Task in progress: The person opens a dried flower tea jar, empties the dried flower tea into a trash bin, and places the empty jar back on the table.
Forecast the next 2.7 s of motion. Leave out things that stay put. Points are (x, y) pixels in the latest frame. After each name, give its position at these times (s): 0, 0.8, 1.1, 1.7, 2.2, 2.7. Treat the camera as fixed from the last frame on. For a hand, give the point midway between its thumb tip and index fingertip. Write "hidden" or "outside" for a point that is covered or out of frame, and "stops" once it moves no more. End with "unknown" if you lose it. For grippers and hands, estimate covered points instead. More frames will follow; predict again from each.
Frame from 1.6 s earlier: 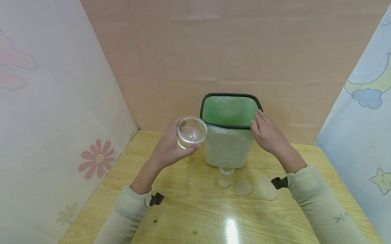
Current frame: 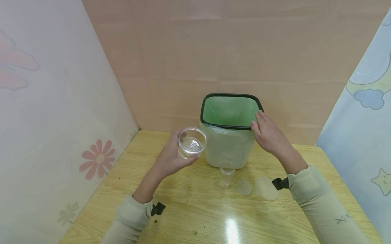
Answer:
wide clear plastic jar: (191, 144) (192, 151) (192, 155) (194, 159) (195, 164) (197, 169)
left hand: (195, 144) (196, 152) (196, 156) (197, 160) (198, 165) (199, 169)

